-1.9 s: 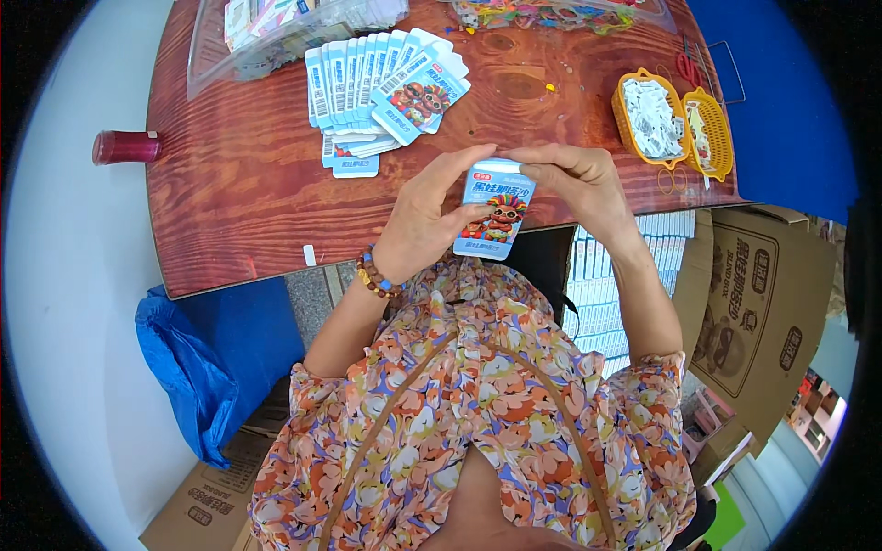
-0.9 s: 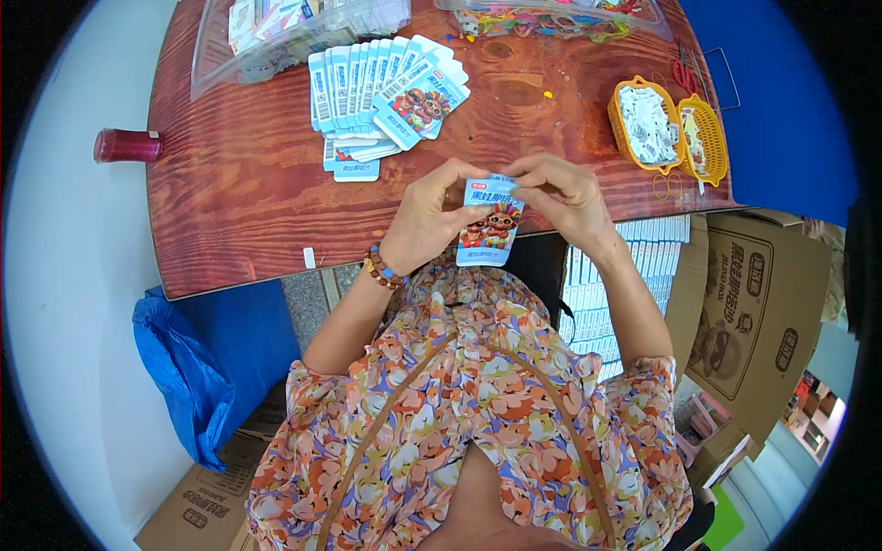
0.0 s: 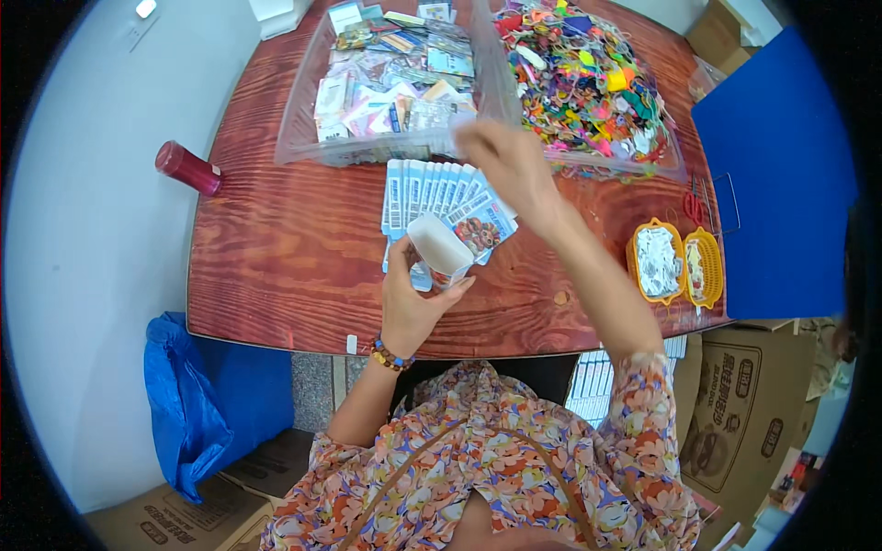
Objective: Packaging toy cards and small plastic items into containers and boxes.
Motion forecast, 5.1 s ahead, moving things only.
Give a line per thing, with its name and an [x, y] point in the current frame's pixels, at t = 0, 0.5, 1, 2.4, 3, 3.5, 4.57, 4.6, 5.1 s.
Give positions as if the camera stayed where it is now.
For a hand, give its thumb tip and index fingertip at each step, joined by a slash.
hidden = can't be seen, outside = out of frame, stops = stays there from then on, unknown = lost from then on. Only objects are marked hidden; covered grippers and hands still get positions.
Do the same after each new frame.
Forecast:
light blue cartoon blind box: [440, 256] [425, 253] [455, 239] [479, 239] [492, 232] [542, 254] [532, 254] [528, 252] [521, 255]
gray card in clear sleeve: hidden [433, 114] [486, 202] hidden hidden hidden hidden hidden hidden
small pale orange plastic toy: hidden hidden hidden hidden hidden [636, 222] [537, 245] [533, 243] [526, 244]
left hand: [466, 281]/[417, 230] [445, 281]/[405, 234] [466, 258]/[431, 212] [491, 269]/[467, 217] [513, 257]/[488, 203] [537, 285]/[532, 239] [533, 286]/[512, 237] [532, 288]/[510, 238] [526, 288]/[497, 235]
right hand: [465, 144]/[459, 139] [446, 105]/[451, 97] [520, 195]/[520, 195] [562, 95]/[565, 94] [539, 212]/[540, 204] [650, 198]/[638, 204] [583, 203]/[572, 195] [592, 182]/[582, 178] [591, 124]/[590, 120]

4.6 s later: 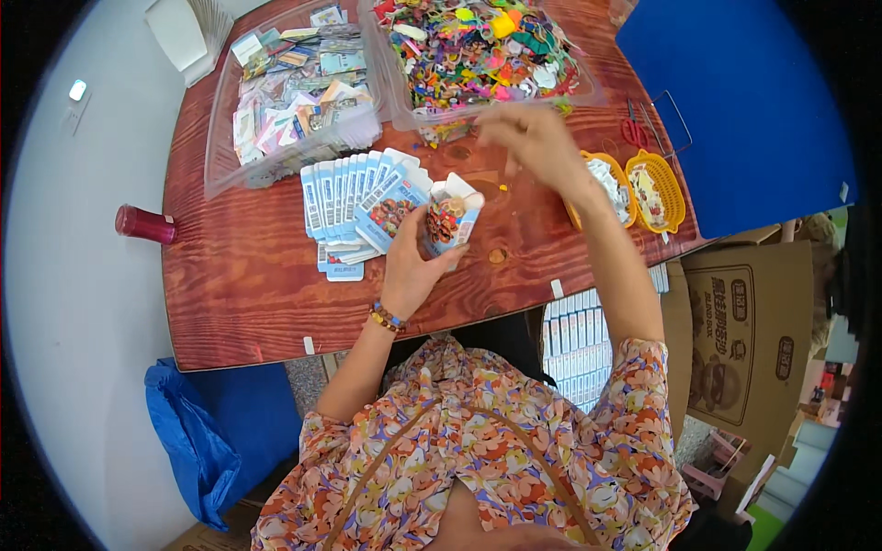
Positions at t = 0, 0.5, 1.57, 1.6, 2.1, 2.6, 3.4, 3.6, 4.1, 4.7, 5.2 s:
light blue cartoon blind box: [449, 216] [441, 221] [442, 216] [443, 215] [458, 228] [518, 244] [553, 222] [554, 225] [544, 219] [521, 221] [528, 228]
gray card in clear sleeve: hidden hidden [442, 200] [444, 198] [460, 217] [524, 237] hidden hidden hidden hidden hidden
left hand: [461, 250]/[430, 208] [454, 252]/[414, 208] [460, 249]/[414, 203] [458, 248]/[413, 202] [464, 258]/[428, 206] [512, 274]/[503, 210] [541, 250]/[540, 191] [545, 250]/[544, 191] [541, 247]/[531, 190] [518, 249]/[514, 198] [524, 257]/[522, 206]
right hand: [486, 129]/[478, 128] [496, 76]/[496, 72] [499, 186]/[498, 179] [501, 188]/[501, 182] [565, 200]/[565, 189] [588, 198]/[592, 193] [584, 209]/[584, 204] [583, 211]/[582, 204] [651, 179]/[656, 178] [635, 164]/[633, 164] [645, 161]/[644, 158]

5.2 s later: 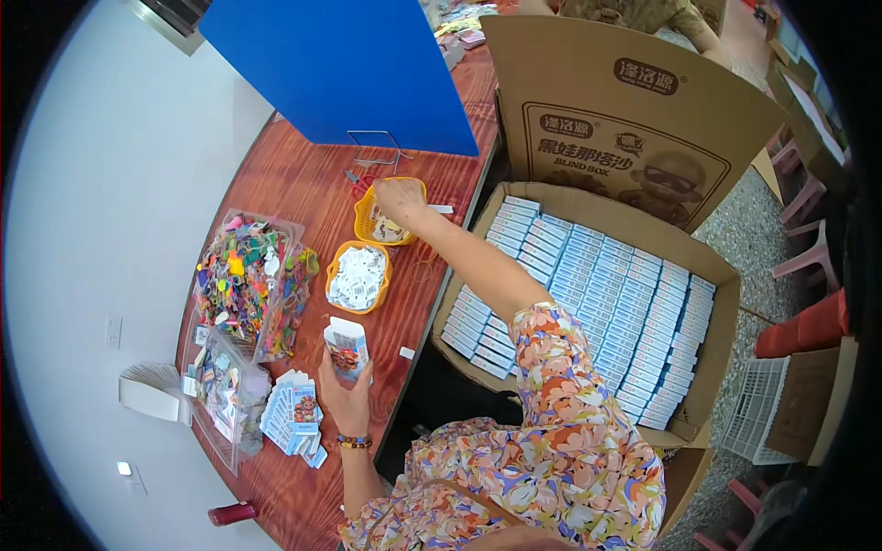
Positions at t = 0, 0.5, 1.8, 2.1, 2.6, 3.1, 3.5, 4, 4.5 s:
light blue cartoon blind box: [346, 351] [354, 354] [347, 358] [339, 372] [330, 380] [318, 384] [334, 394] [360, 402] [359, 401]
small cream picture card: hidden [361, 221] hidden [321, 356] hidden hidden hidden hidden hidden
left hand: [366, 365]/[328, 346] [376, 368]/[336, 349] [365, 368]/[327, 358] [360, 380]/[318, 375] [353, 386]/[308, 384] [347, 395]/[314, 386] [323, 402]/[296, 386] [344, 403]/[328, 388] [343, 403]/[325, 387]
right hand: [381, 196]/[382, 193] [360, 213]/[367, 214] [330, 346]/[331, 336] [326, 359]/[329, 352] [323, 365]/[312, 356] [323, 393]/[318, 376] [327, 384]/[317, 372] [346, 388]/[340, 377] [336, 377]/[334, 372]

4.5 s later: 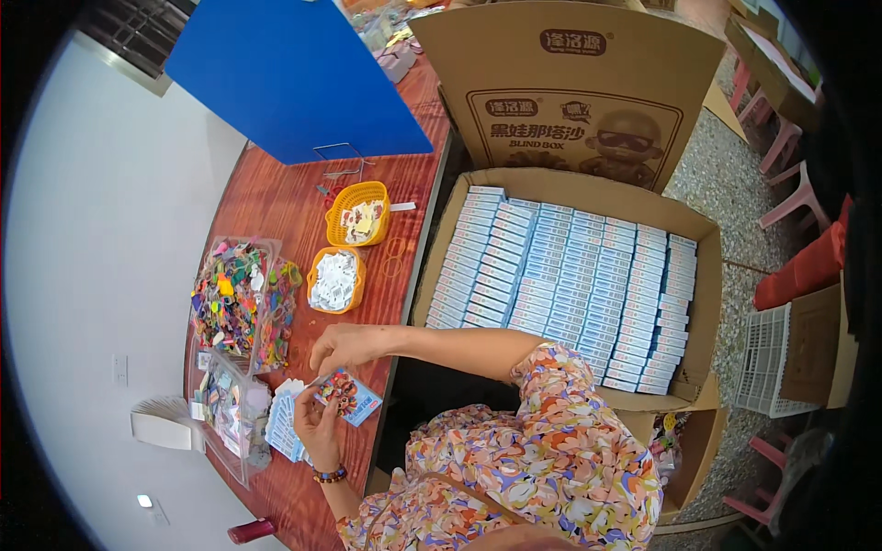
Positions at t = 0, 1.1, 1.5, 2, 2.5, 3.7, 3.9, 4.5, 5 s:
light blue cartoon blind box: [347, 395] [367, 407] [358, 415] [345, 436] [337, 439] [560, 181] [542, 187] hidden hidden
left hand: [333, 400]/[314, 386] [354, 412]/[328, 396] [352, 419]/[328, 399] [342, 442]/[320, 428] [342, 443]/[322, 432] [369, 418]/[353, 401] [356, 433]/[341, 419] [334, 413]/[294, 420] [349, 421]/[287, 424]
right hand: [321, 373]/[320, 370] [362, 384]/[360, 385] [357, 397]/[337, 393] [343, 413]/[325, 410] [335, 422]/[318, 428] [554, 180]/[565, 167] [539, 197]/[548, 186] [538, 171]/[539, 164] [307, 383]/[304, 381]

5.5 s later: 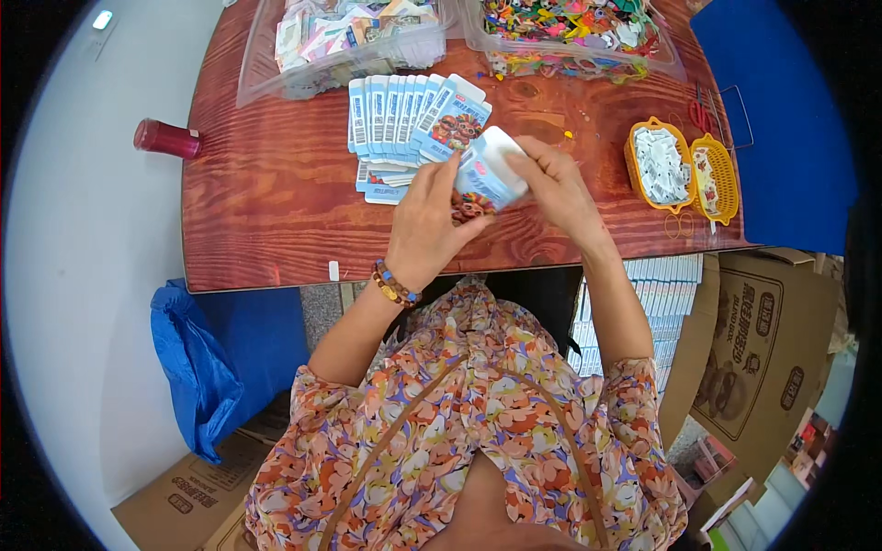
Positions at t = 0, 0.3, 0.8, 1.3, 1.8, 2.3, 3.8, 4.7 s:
light blue cartoon blind box: [482, 180] [483, 177] [482, 205] [489, 220] [489, 231] [489, 228] [409, 160] [395, 165]
left hand: [484, 223]/[455, 155] [494, 208]/[459, 153] [480, 213]/[462, 154] [479, 220]/[473, 175] [486, 231]/[470, 177] [487, 228]/[472, 168] [436, 190]/[375, 141] [423, 195]/[368, 147]
right hand: [508, 160]/[496, 153] [504, 190]/[515, 154] [510, 181]/[501, 171] [524, 153]/[512, 152] [512, 186]/[496, 176] [515, 193]/[497, 174] [406, 21]/[408, 16] [396, 20]/[403, 20]

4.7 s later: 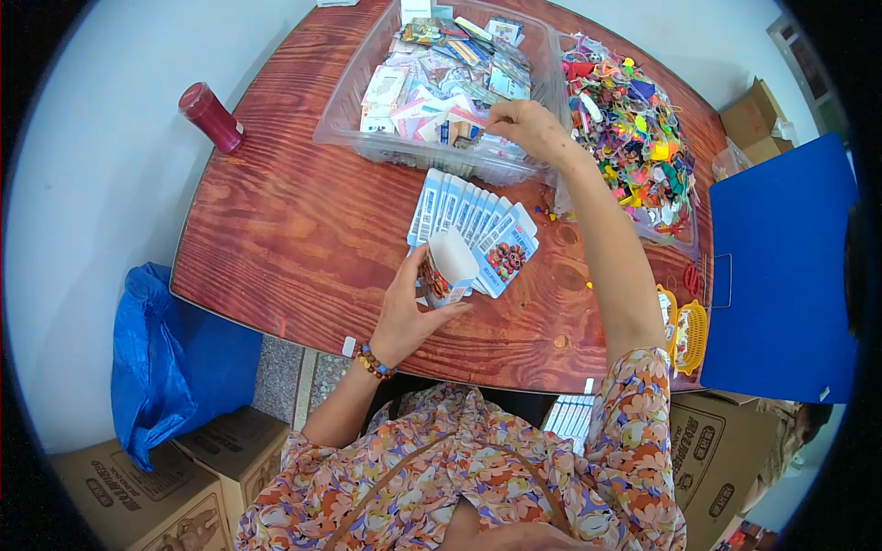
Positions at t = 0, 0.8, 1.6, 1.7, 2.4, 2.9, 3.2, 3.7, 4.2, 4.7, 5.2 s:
light blue cartoon blind box: [445, 270] [479, 280] [516, 277] [523, 282] [538, 246] [541, 258] [539, 262] [568, 271] [544, 322] [526, 310] [557, 315]
pale blue card packet with serrated edge: [471, 120] [517, 267] hidden hidden hidden hidden hidden hidden hidden hidden hidden
orange stretchy toy tangled with a dark plastic bug: hidden hidden hidden hidden hidden hidden hidden [631, 244] [620, 308] [601, 304] [584, 314]
left hand: [461, 307]/[425, 242] [488, 305]/[464, 243] [514, 307]/[501, 248] [523, 311]/[512, 251] [531, 277]/[523, 218] [536, 290]/[530, 229] [534, 294]/[528, 234] [553, 300]/[559, 239] [531, 344]/[537, 291] [522, 343]/[514, 283] [542, 339]/[551, 287]
right hand: [491, 125]/[494, 126] [538, 232]/[538, 239] [612, 181]/[612, 177] [599, 173]/[598, 170] [612, 194]/[606, 191] [641, 191]/[643, 185] [658, 195]/[661, 197] [672, 246]/[669, 248] [643, 290]/[634, 271] [628, 283]/[617, 267] [603, 302]/[598, 285]

